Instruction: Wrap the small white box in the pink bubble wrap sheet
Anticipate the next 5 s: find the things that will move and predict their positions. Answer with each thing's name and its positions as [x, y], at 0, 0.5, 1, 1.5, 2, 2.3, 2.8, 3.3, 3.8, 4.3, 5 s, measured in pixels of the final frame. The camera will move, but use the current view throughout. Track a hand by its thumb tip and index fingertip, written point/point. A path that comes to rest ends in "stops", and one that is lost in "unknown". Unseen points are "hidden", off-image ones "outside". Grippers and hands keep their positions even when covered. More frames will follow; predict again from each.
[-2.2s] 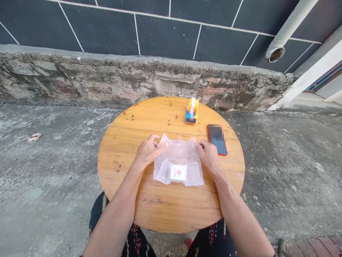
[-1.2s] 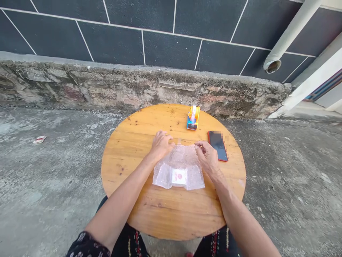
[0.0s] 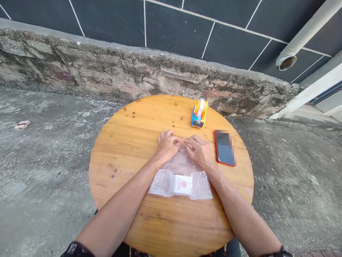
left hand: [180, 143]/[180, 145] [180, 144]/[180, 145] [180, 144]/[180, 145] [180, 144]/[180, 145] [179, 144]/[180, 145] [179, 144]/[181, 144] [178, 141]/[180, 141] [168, 138]/[173, 138] [167, 137]/[171, 138] stops
right hand: [186, 145]/[183, 143] [188, 143]/[186, 143] [189, 142]/[188, 144] [189, 141]/[189, 142] [193, 139]/[193, 140] [195, 139]/[195, 140] [196, 139]/[196, 140] [198, 139]/[198, 140] [258, 159]/[257, 159] [269, 191]/[268, 189] [268, 194]/[263, 195]

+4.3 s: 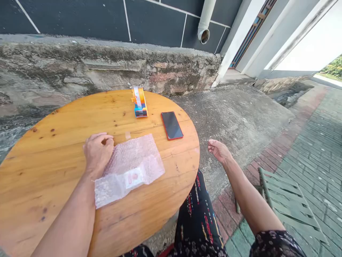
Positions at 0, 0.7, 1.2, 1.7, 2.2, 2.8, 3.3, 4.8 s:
right hand: [210, 142]/[210, 141] [213, 145]/[211, 147] [213, 149]/[213, 149] [216, 151]/[215, 151] [215, 156]/[217, 155] [218, 160]/[218, 160] [215, 161]/[218, 163] [211, 164]/[215, 167]

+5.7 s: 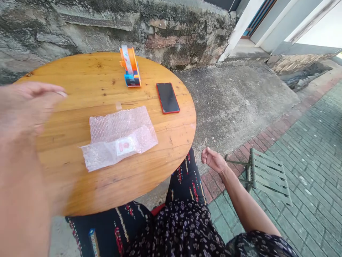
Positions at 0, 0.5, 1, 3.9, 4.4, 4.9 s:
right hand: [207, 148]/[204, 153] [169, 188]/[166, 198] [162, 196]/[158, 204] [152, 204]/[158, 206] [158, 201]/[159, 199] [153, 199]/[155, 199]

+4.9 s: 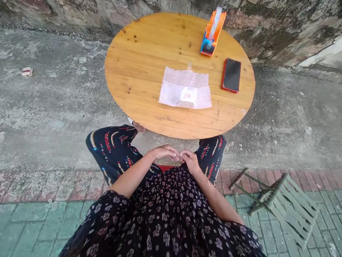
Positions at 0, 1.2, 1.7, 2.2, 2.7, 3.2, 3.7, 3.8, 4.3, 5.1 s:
left hand: [178, 156]/[180, 157] [182, 155]/[183, 154] [185, 155]/[185, 154] [187, 144]/[187, 141] [187, 146]/[185, 145] [186, 145]/[185, 146] [182, 143]/[181, 145] [183, 143]/[182, 145] [183, 144]/[182, 145] [185, 149]/[185, 148]

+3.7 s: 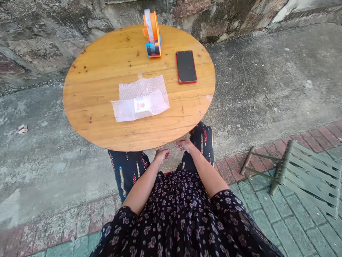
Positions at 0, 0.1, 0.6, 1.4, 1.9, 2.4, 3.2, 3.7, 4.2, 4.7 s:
left hand: [169, 147]/[170, 148] [170, 147]/[171, 149] [170, 147]/[171, 149] [171, 153]/[171, 151] [163, 159]/[165, 163] [134, 170]/[136, 184] [147, 160]/[151, 160] [159, 146]/[159, 143] [155, 133]/[153, 131] [152, 133]/[151, 132]
right hand: [175, 142]/[175, 142] [174, 144]/[173, 143] [172, 148]/[171, 146] [171, 149]/[169, 148] [172, 158]/[170, 156] [140, 173]/[132, 161] [187, 130]/[186, 128] [221, 121]/[218, 118] [208, 123]/[208, 122] [197, 134]/[193, 134]

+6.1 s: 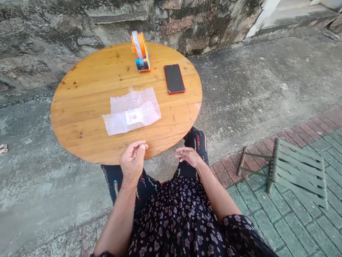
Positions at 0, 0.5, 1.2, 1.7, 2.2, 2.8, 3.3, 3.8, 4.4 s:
pink bubble wrap sheet: [133, 111] [133, 111] [123, 113] [116, 118] [83, 111] stops
small white box with red logo: [134, 117] [134, 117] [134, 117] [134, 117] [129, 118] [161, 102] stops
left hand: [144, 146]/[145, 143] [143, 147]/[145, 144] [116, 137]/[119, 126] [131, 141]/[135, 141] [136, 145]/[139, 143] [134, 146]/[138, 142] [128, 139]/[130, 132] [124, 127]/[123, 114] [126, 129]/[124, 118]
right hand: [179, 152]/[178, 151] [173, 166]/[170, 167] [146, 110]/[142, 105] [143, 119]/[137, 110] [138, 123]/[126, 109] [176, 109]/[175, 93] [147, 133]/[141, 125] [130, 122]/[123, 112] [137, 135]/[129, 128]

